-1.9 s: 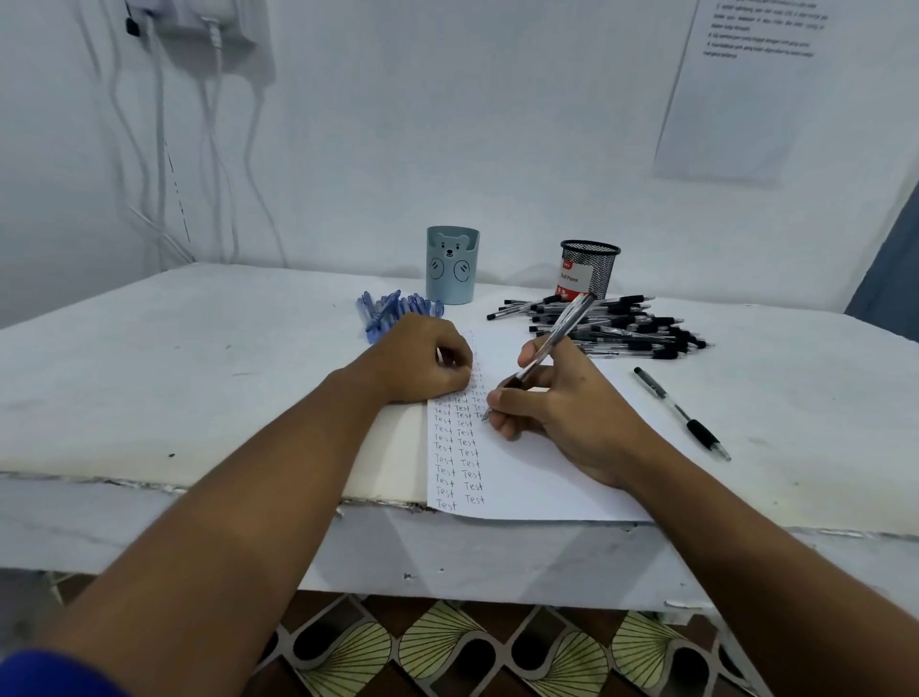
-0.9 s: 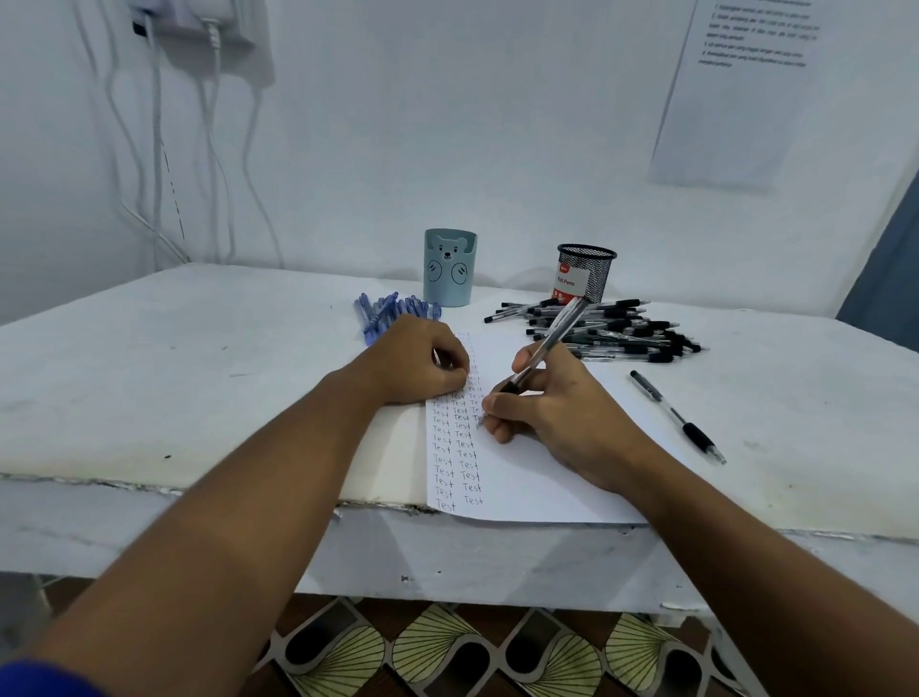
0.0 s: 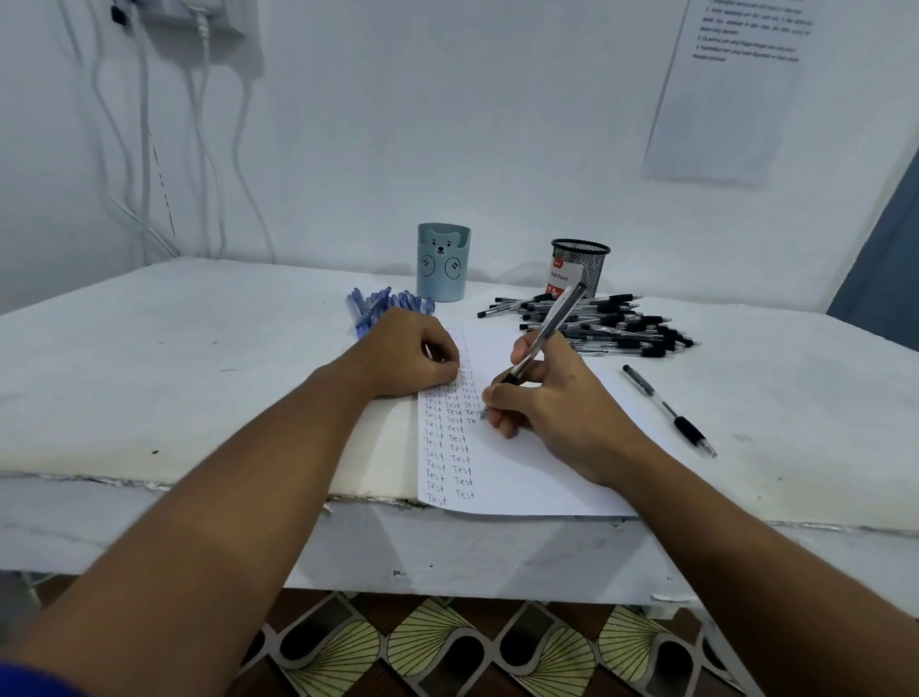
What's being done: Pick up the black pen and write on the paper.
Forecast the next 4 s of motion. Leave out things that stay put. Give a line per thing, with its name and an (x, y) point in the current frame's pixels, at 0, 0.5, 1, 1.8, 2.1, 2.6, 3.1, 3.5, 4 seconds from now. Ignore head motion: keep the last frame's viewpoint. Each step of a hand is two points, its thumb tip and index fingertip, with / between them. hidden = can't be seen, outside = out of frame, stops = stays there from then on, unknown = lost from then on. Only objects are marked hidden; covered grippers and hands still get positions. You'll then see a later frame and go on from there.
clear pen with black grip: (537, 346) (541, 351) (537, 346) (560, 350) (560, 352) (644, 296) (683, 400) (683, 406) hidden
right hand: (491, 393)/(516, 363) (495, 394)/(520, 361) (492, 396)/(517, 365) (555, 322)/(551, 346) (549, 321)/(555, 339) (615, 277)/(620, 301) (625, 381)/(672, 395) (636, 389)/(677, 389) (625, 350)/(600, 341)

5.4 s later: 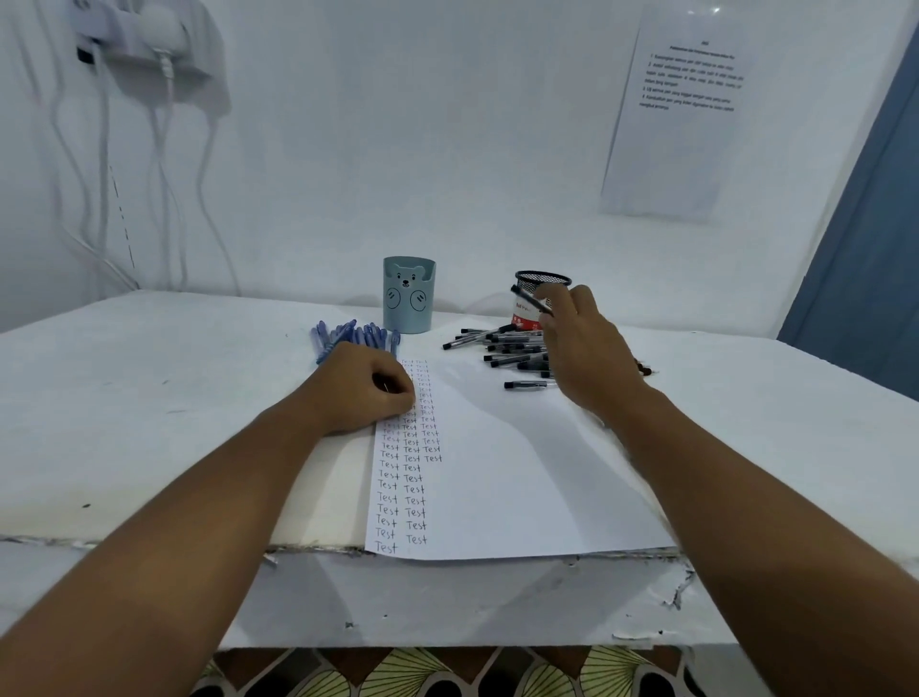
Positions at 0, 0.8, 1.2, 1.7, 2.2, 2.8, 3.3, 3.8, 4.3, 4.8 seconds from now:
clear pen with black grip: (549, 312) (542, 327) (497, 380) (485, 393) (485, 392) (487, 389) (490, 389) (498, 390) (494, 387) (512, 387)
left hand: (409, 402)/(413, 398) (409, 403)/(413, 399) (425, 409)/(417, 401) (426, 412)/(417, 403) (426, 412)/(417, 404) (426, 411)/(417, 403) stops
right hand: (549, 317)/(536, 294) (542, 299)/(535, 297) (454, 406)/(483, 376) (442, 441)/(463, 411) (442, 435)/(463, 413) (447, 434)/(467, 411) (448, 435)/(466, 412) (454, 436)/(473, 409) (452, 432)/(469, 410) (465, 425)/(487, 399)

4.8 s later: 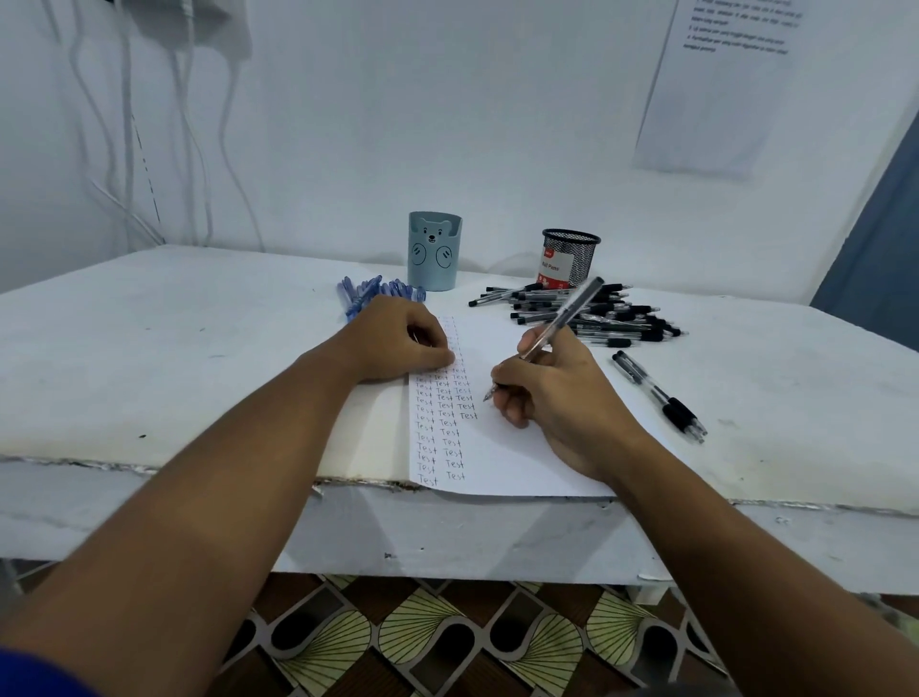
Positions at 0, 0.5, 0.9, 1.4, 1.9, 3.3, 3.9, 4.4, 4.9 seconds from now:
clear pen with black grip: (546, 338) (553, 338) (555, 341) (674, 330) (681, 390) hidden hidden hidden (678, 396)
clear pen with black grip: (595, 342) (595, 342) (595, 342) (595, 342) (595, 342) (550, 261) (569, 286) (560, 280) (526, 346)
left hand: (450, 359)/(446, 352) (426, 339)/(433, 338) (430, 347)/(435, 346) (441, 358)/(444, 353) (443, 357)/(443, 352) (444, 354)/(446, 351) (442, 351)/(445, 349) (449, 360)/(445, 353) (449, 361)/(447, 352)
right hand: (498, 375)/(520, 350) (557, 298)/(533, 350) (557, 310)/(529, 350) (652, 341)/(665, 347) (627, 370)/(680, 382) (546, 278)/(550, 258) (556, 295)/(606, 212) (550, 281)/(569, 241) (485, 377)/(505, 356)

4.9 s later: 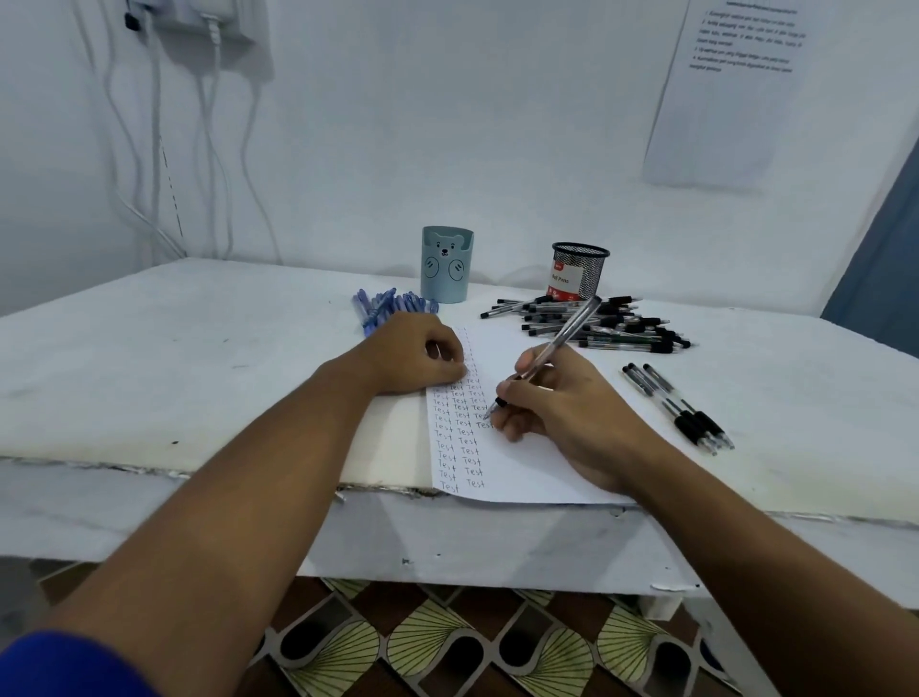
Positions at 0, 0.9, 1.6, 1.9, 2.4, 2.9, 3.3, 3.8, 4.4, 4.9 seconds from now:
clear pen with black grip: (543, 358) (538, 360) (540, 361) (540, 358) (552, 360) (548, 357) (548, 357) (570, 358) (572, 358) (685, 349)
right hand: (500, 387)/(520, 367) (493, 404)/(516, 379) (499, 406)/(519, 377) (500, 408)/(519, 379) (508, 406)/(530, 375) (505, 404)/(523, 377) (506, 401)/(524, 376) (575, 321)/(555, 365) (567, 321)/(567, 343) (644, 331)/(683, 358)

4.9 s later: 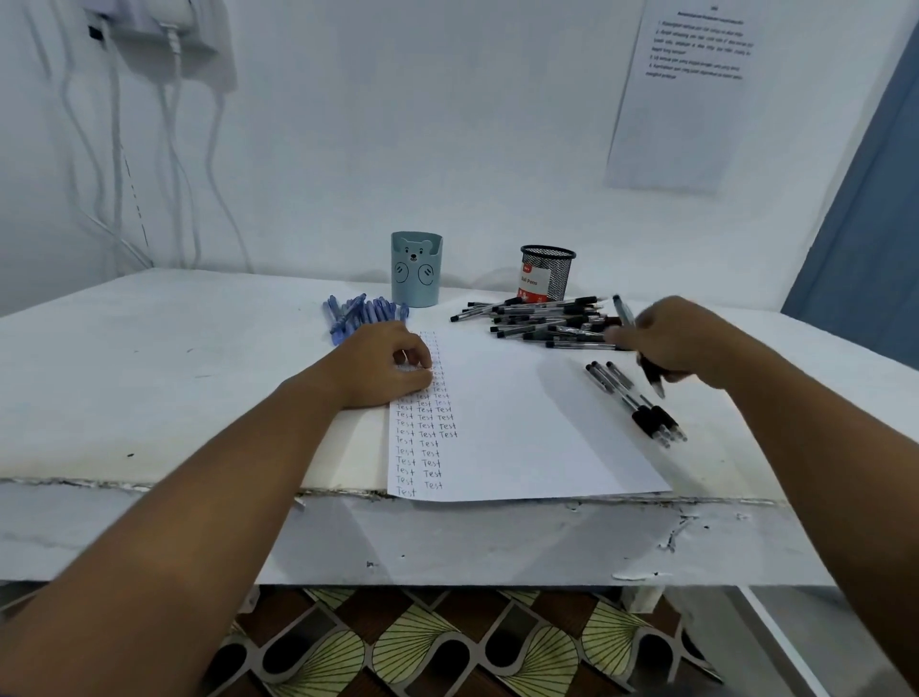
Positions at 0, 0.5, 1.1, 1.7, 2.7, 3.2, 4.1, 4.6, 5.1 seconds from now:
clear pen with black grip: (639, 346) (656, 401) (657, 397) (661, 398) hidden hidden hidden hidden hidden
clear pen with black grip: hidden hidden hidden hidden (587, 343) (591, 350) (577, 306) (581, 300) (531, 325)
right hand: (603, 330)/(641, 355) (605, 375)/(654, 393) (595, 384)/(635, 381) (620, 355)/(635, 375) (588, 344)/(574, 339) (588, 348)/(576, 345) (576, 299)/(568, 292) (564, 280)/(557, 251) (512, 319)/(531, 308)

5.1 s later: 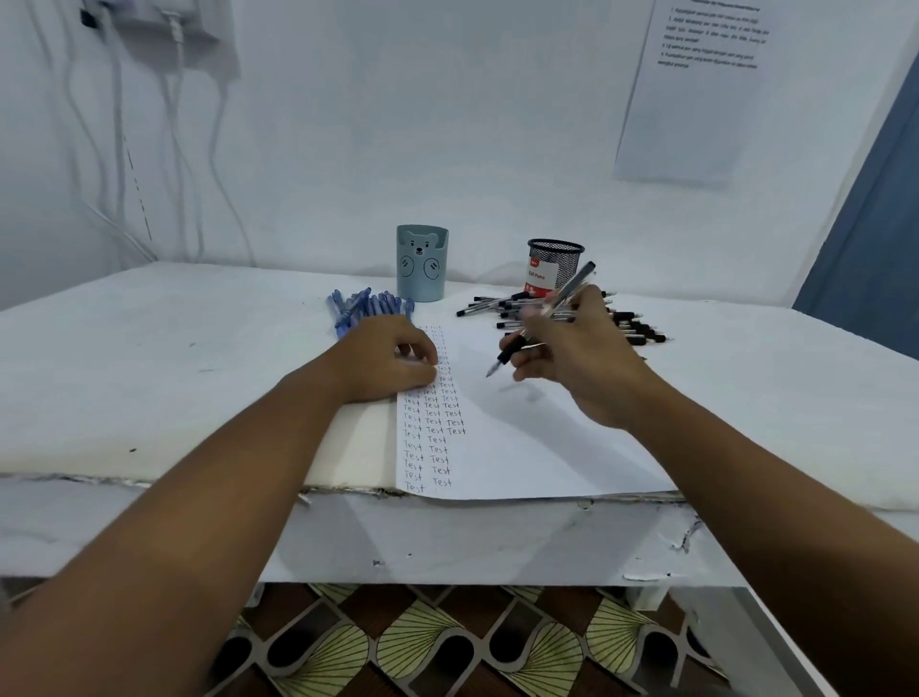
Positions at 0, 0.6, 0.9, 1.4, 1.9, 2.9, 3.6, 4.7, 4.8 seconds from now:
clear pen with black grip: (541, 319) (509, 365) (513, 365) (509, 367) (511, 365) (523, 363) (528, 360) (632, 306) (648, 322)
left hand: (435, 373)/(438, 365) (445, 383)/(438, 370) (446, 382)/(438, 370) (445, 380)/(438, 367) (441, 379)/(437, 367) (442, 380)/(437, 367) (441, 379)/(439, 369) (424, 352)/(431, 357) (421, 354)/(431, 360)
right hand: (522, 313)/(541, 302) (468, 408)/(492, 374) (468, 413)/(495, 374) (468, 416)/(491, 376) (471, 415)/(494, 377) (480, 412)/(503, 372) (485, 405)/(509, 367) (618, 276)/(620, 284) (630, 309)/(638, 279)

